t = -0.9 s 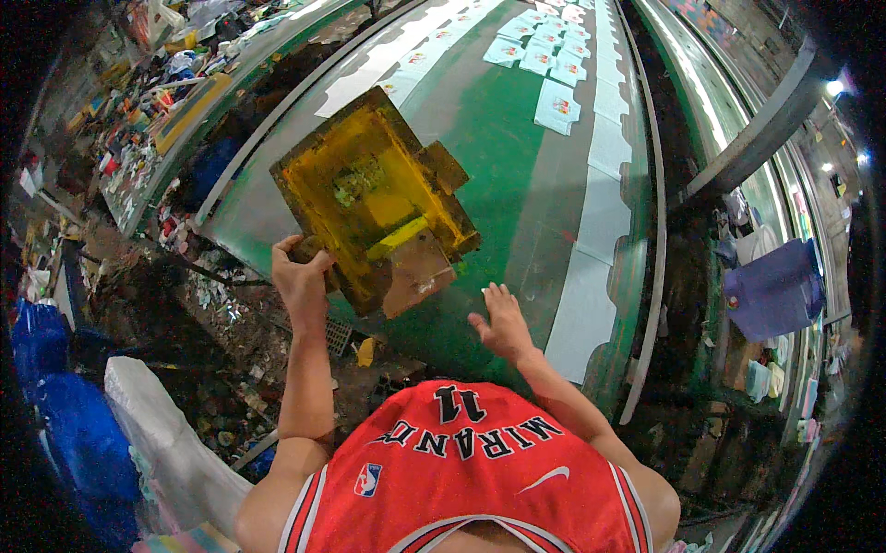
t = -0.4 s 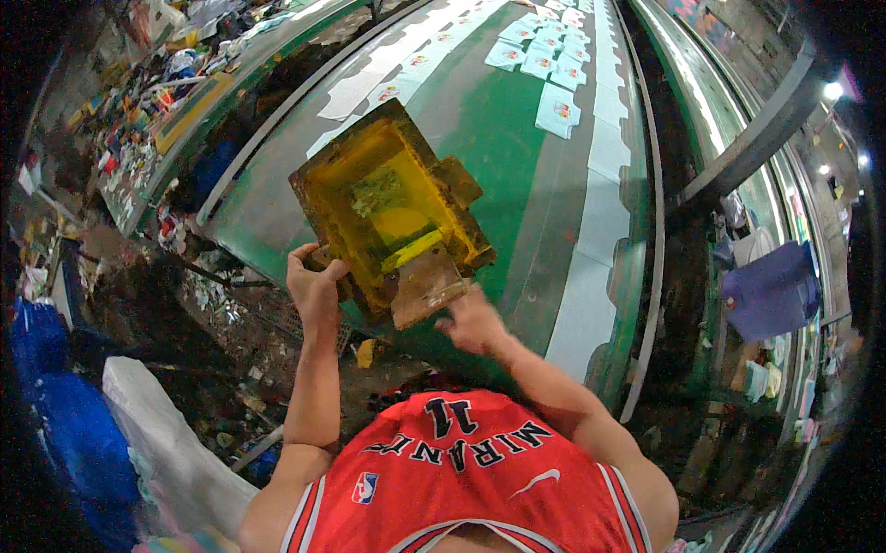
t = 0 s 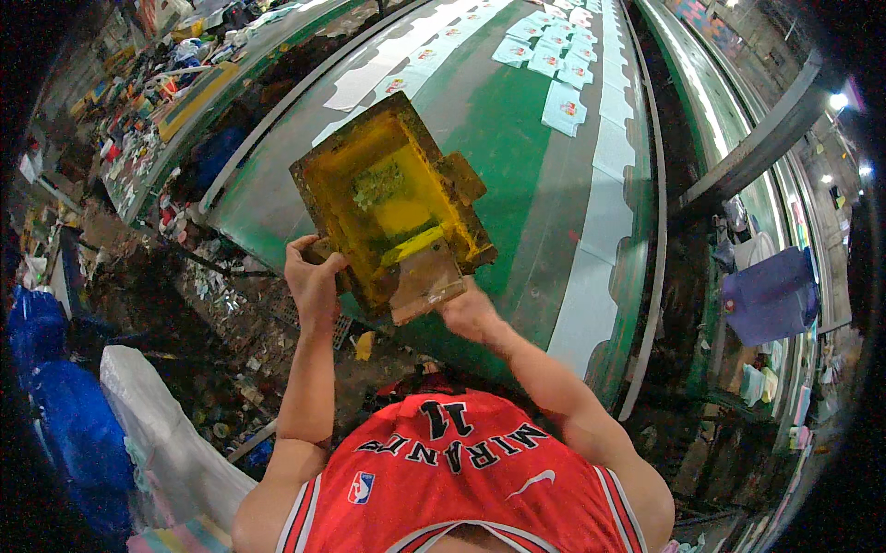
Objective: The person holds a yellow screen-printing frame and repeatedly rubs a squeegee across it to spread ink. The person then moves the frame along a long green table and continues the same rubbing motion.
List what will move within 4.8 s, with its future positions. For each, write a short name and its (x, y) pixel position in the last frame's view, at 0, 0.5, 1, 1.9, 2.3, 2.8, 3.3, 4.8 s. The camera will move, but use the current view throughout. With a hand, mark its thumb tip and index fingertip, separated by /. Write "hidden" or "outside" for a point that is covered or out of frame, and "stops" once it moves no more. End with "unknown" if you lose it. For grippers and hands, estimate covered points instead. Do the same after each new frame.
yellow screen-printing frame: (392, 203) (405, 236) (440, 262) (459, 274) (477, 266) (504, 279) (487, 280) (476, 269)
wooden squeegee: (424, 276) (432, 318) (454, 347) (465, 372) (478, 367) (493, 375) (481, 378) (480, 368)
left hand: (340, 254)/(319, 236) (350, 286)/(328, 266) (383, 302)/(362, 279) (392, 319)/(366, 290) (406, 307)/(384, 273) (430, 312)/(412, 277) (418, 317)/(397, 282) (408, 311)/(385, 284)
right hand: (445, 312)/(444, 295) (454, 282)/(449, 266) (517, 266)/(494, 260) (544, 274)/(517, 263) (556, 272)/(530, 258) (560, 287)/(533, 271) (567, 298)/(539, 282) (559, 290)/(525, 278)

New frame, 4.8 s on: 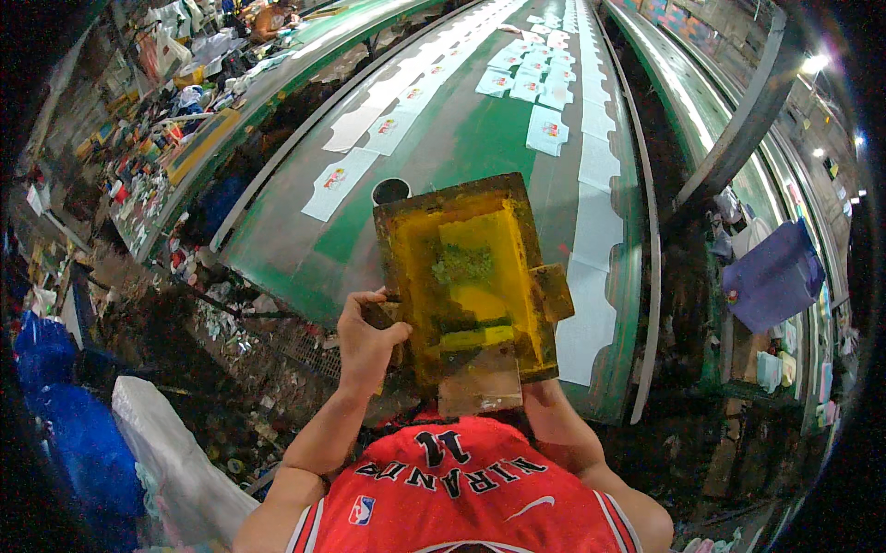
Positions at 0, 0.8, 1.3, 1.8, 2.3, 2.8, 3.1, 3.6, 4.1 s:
yellow screen-printing frame: (468, 281) (474, 281) (501, 290) (524, 295) (487, 286) (453, 293) (369, 295) (420, 313) (550, 399)
wooden squeegee: (479, 375) (489, 369) (510, 380) (519, 390) (493, 377) (460, 379) (393, 380) (428, 405) (504, 474)
small crumpled rag: hidden hidden hidden hidden hidden hidden (555, 262) (513, 274) (469, 286)
left hand: (407, 324)/(384, 299) (414, 324)/(391, 296) (443, 330)/(420, 300) (454, 330)/(435, 299) (426, 324)/(405, 297) (393, 328)/(374, 302) (323, 347)/(300, 327) (364, 356)/(341, 332) (476, 409)/(473, 378)
right hand: (554, 297)/(520, 289) (559, 295)/(523, 287) (574, 282)/(537, 271) (591, 281)/(551, 269) (578, 309)/(537, 299) (508, 306)/(471, 316) (583, 260)/(557, 248) (496, 313)/(496, 311) (637, 436)/(598, 417)

